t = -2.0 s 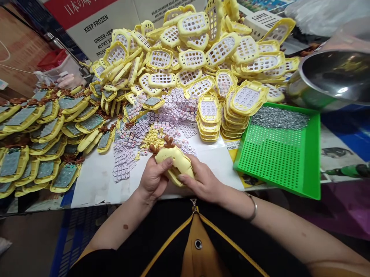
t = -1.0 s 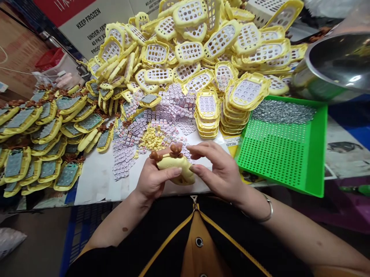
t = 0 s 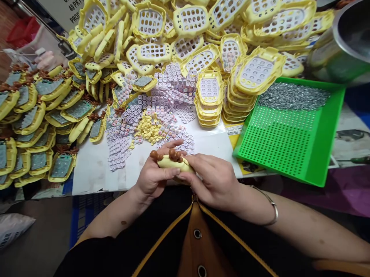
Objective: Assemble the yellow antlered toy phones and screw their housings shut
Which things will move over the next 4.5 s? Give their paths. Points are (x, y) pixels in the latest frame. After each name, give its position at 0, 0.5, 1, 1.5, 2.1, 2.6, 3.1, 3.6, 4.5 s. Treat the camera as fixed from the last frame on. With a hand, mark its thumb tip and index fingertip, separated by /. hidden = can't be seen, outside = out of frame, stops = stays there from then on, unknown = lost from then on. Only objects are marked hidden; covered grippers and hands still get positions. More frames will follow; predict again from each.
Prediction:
yellow antlered toy phone: (174, 163) (175, 169) (187, 156) (188, 158) (191, 162) (190, 158) (190, 160) (193, 164) (194, 160)
left hand: (182, 172)/(180, 156) (191, 181)/(186, 163) (186, 164)/(186, 149) (192, 165)/(195, 153) (193, 170)/(196, 154) (188, 165)/(192, 150) (186, 166)/(189, 153) (188, 168)/(194, 163) (181, 167)/(181, 156)
right hand: (181, 173)/(176, 164) (184, 172)/(173, 164) (195, 163)/(190, 153) (195, 167)/(192, 144) (198, 158)/(201, 152) (193, 161)/(200, 153) (193, 165)/(197, 156) (190, 165)/(193, 166) (209, 159)/(213, 149)

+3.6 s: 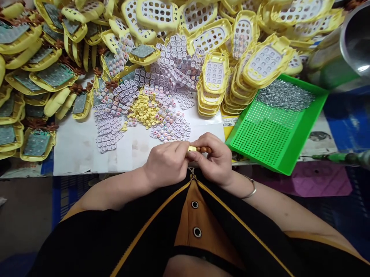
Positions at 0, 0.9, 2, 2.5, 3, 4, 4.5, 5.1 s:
yellow antlered toy phone: (190, 150) (193, 146) (162, 124) (186, 134) (232, 129) (246, 129) (243, 130) (248, 134)
electric screwdriver: (356, 158) (356, 158) (356, 158) (356, 158) (356, 158) outside outside outside
left hand: (185, 154)/(190, 149) (180, 152)/(181, 142) (149, 122)/(165, 116) (189, 133)/(194, 125) (242, 125)/(243, 114) (259, 126)/(254, 119) (258, 129)/(250, 120) (269, 133)/(263, 120)
right hand: (188, 151)/(191, 152) (208, 146)/(213, 137) (166, 166)/(180, 146) (184, 154)/(191, 148) unknown

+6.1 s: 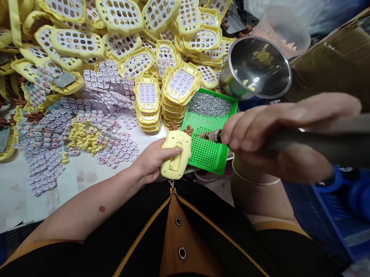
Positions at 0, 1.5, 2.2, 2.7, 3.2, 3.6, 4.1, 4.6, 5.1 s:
yellow antlered toy phone: (176, 154) (177, 156) (178, 156) (178, 158) (176, 155) (169, 144) (169, 145) stops
electric screwdriver: (301, 140) hidden (281, 152) hidden hidden (290, 118) (286, 120) (275, 209) (274, 217)
left hand: (185, 151)/(186, 143) (190, 157)/(187, 144) (192, 159)/(187, 147) (191, 156)/(188, 146) (187, 155)/(188, 145) (171, 138)/(169, 126) (171, 137)/(169, 127) (174, 139)/(169, 129) (178, 139)/(171, 123)

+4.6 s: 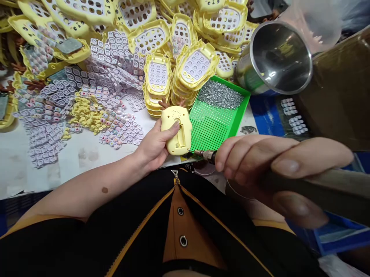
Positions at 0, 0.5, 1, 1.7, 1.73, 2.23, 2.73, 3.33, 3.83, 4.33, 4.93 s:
yellow antlered toy phone: (176, 130) (178, 130) (176, 130) (177, 129) (177, 129) (176, 132) (173, 135) (169, 151) (99, 193) outside (44, 212)
electric screwdriver: (301, 182) (294, 190) (305, 111) (299, 99) (300, 101) (293, 187) (286, 195) (282, 217) hidden hidden hidden
left hand: (182, 123)/(177, 113) (186, 123)/(179, 108) (182, 120)/(177, 109) (182, 121)/(178, 110) (182, 121)/(178, 110) (183, 122)/(177, 111) (185, 124)/(178, 113) (186, 135)/(181, 124) (140, 170)/(139, 152) (78, 251)/(101, 197) (53, 216)/(71, 179)
right hand: (276, 206)/(280, 185) (231, 206)/(239, 196) (244, 111)/(255, 95) (230, 106)/(238, 95) (236, 107)/(244, 95) unknown

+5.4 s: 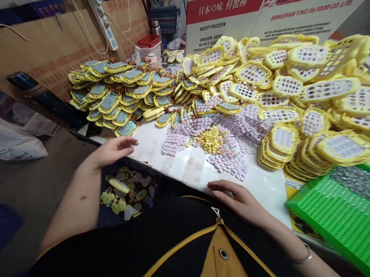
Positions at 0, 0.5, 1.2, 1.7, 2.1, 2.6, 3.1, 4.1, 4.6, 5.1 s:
antlered yellow housing with circuit board: hidden hidden (178, 99) (224, 145) (226, 150) (229, 148) (236, 176) (238, 175) (237, 173) (229, 154)
yellow keypad front housing: (283, 138) (283, 138) (283, 138) (283, 132) (281, 133) (253, 143) (241, 179) (244, 177) (244, 177) (247, 168)
left hand: (138, 152)/(138, 142) (180, 116)/(175, 113) (176, 95)/(179, 94) (230, 144)/(226, 133) (236, 147)/(230, 143) (240, 146)/(233, 141) (250, 180)/(247, 172) (251, 180)/(249, 170) (252, 177)/(246, 168) (225, 135)/(237, 143)
right hand: (213, 192)/(207, 188) (213, 183)/(207, 184) (230, 185)/(220, 186) (290, 147)/(283, 151) (291, 148)/(282, 152) (270, 164)/(265, 169) (280, 176)/(286, 158) (269, 166)/(239, 167) (266, 183)/(241, 165) (263, 183)/(248, 164)

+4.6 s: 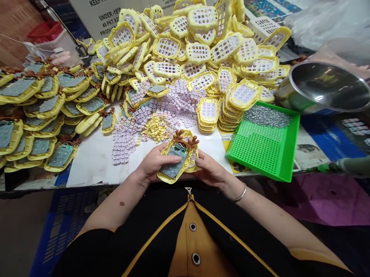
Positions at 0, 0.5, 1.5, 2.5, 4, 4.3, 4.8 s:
antlered yellow housing with circuit board: (175, 160) (165, 144) (169, 143) (177, 154) (185, 151) (186, 149) (193, 154)
yellow keypad front housing: (190, 155) (189, 146) (177, 144) (187, 154) (198, 151) (199, 150) (209, 148)
left hand: (184, 159)/(183, 150) (152, 129)/(169, 130) (172, 135)/(166, 122) (177, 143)/(176, 129) (198, 153)/(192, 140) (201, 150)/(192, 139) (207, 161)/(201, 142)
right hand: (195, 160)/(180, 148) (193, 160)/(185, 144) (171, 164)/(174, 135) (184, 173)/(171, 160) (196, 151)/(184, 151) (196, 146)/(186, 151) (197, 155)/(188, 153)

